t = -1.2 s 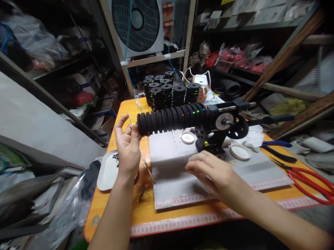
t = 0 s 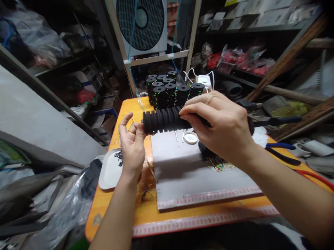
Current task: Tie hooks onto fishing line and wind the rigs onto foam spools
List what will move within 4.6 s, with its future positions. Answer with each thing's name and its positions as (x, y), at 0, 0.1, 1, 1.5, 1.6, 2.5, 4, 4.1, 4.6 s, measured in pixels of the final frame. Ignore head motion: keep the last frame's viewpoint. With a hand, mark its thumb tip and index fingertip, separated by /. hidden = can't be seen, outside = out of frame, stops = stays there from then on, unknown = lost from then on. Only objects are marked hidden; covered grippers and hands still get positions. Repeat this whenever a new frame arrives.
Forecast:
yellow-headed pin: hidden hidden hidden hidden hidden hidden (174, 110) (170, 112) (169, 115)
right hand: (186, 113)/(182, 115) (186, 112)/(180, 116) (203, 157)/(197, 160) (181, 111)/(176, 115) (181, 111)/(176, 115) (201, 147)/(196, 145) (180, 108)/(176, 112) (175, 109)/(171, 111) (174, 112)/(170, 118)

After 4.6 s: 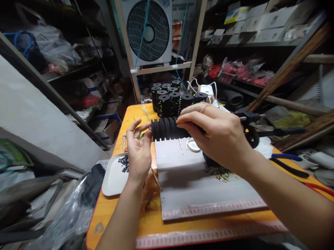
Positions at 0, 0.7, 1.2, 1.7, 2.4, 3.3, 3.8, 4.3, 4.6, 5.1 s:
right hand: (183, 122)/(179, 126) (208, 172)/(205, 170) (210, 172)/(209, 173) (193, 129)/(187, 131) (180, 125)/(175, 134) (194, 165)/(191, 168) (171, 122)/(166, 126) (170, 126)/(166, 130) (182, 138)/(174, 132) (215, 174)/(213, 178)

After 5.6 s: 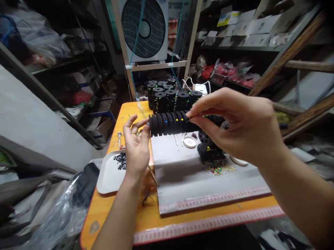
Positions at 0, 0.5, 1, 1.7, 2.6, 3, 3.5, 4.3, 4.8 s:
right hand: (195, 120)/(193, 115) (169, 119)/(162, 123) (167, 122)/(159, 130) (206, 167)/(203, 170) (157, 118)/(154, 122) (154, 121)/(154, 124) (168, 137)/(159, 130) (204, 168)/(202, 170) (161, 116)/(155, 122)

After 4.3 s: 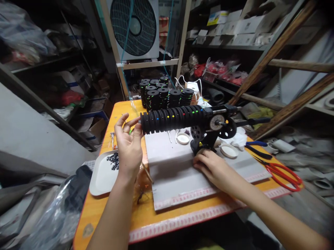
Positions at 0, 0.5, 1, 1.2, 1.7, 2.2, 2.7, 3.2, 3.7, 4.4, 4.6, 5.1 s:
wooden stick with green rigs: (144, 167) (144, 167) (144, 167) (144, 167) (144, 167) (144, 167) (134, 140) (143, 149) (176, 162) (173, 162) stops
left hand: (140, 123)/(129, 115) (139, 123)/(128, 115) (138, 122)/(128, 116) (138, 122)/(127, 115) (140, 124)/(128, 115) (109, 122)/(109, 118) (137, 130)/(133, 129) (129, 140)/(128, 133) (147, 155)/(148, 152) (145, 153)/(145, 149) stops
right hand: (197, 163)/(195, 165) (150, 112)/(144, 118) (143, 115)/(140, 119) (142, 114)/(139, 122) (148, 122)/(136, 131) (197, 171)/(191, 165) (160, 166)/(153, 161) (175, 158)/(165, 159) (183, 166)/(172, 153) (177, 165)/(172, 164) (173, 167)/(166, 154) (170, 167)/(160, 158)

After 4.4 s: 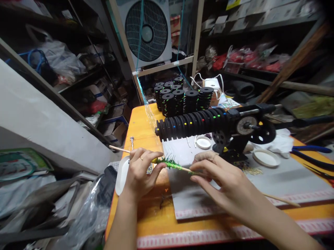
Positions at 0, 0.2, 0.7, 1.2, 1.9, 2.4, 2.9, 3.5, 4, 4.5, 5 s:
wooden stick with green rigs: (193, 172) (193, 172) (193, 172) (190, 171) (187, 170) (151, 147) (148, 149) stops
bunch of green rigs: hidden hidden hidden (193, 170) (204, 172) (212, 173) (204, 178) hidden hidden hidden (164, 177)
left hand: (163, 161)/(163, 156) (163, 161)/(164, 156) (163, 161)/(162, 154) (161, 160)/(159, 152) (171, 163)/(175, 164) (151, 136)/(151, 134) (156, 151)/(162, 150) (202, 221)/(205, 223) unknown
right hand: (198, 175)/(192, 174) (194, 176)/(185, 162) (190, 176)/(179, 166) (193, 174)/(191, 167) (191, 172)/(183, 169) (222, 181)/(210, 177) (214, 187)/(203, 188) (212, 224)/(207, 234) unknown

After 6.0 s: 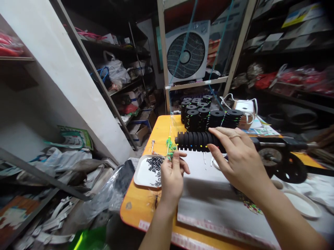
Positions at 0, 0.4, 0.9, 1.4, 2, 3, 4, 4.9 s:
bunch of green rigs: (171, 152) (177, 165) (165, 172) (157, 171) (176, 159) (185, 160) (185, 158) (192, 154)
left hand: (178, 149)/(185, 156) (183, 163)/(192, 168) (170, 168)/(182, 170) (163, 166)/(174, 172) (182, 154)/(194, 163) (187, 157)/(194, 168) (187, 159)/(195, 165) (200, 152)/(203, 168)
right hand: (210, 145)/(209, 129) (198, 167)/(193, 160) (183, 163)/(180, 161) (179, 157)/(183, 157) (204, 141)/(203, 129) stops

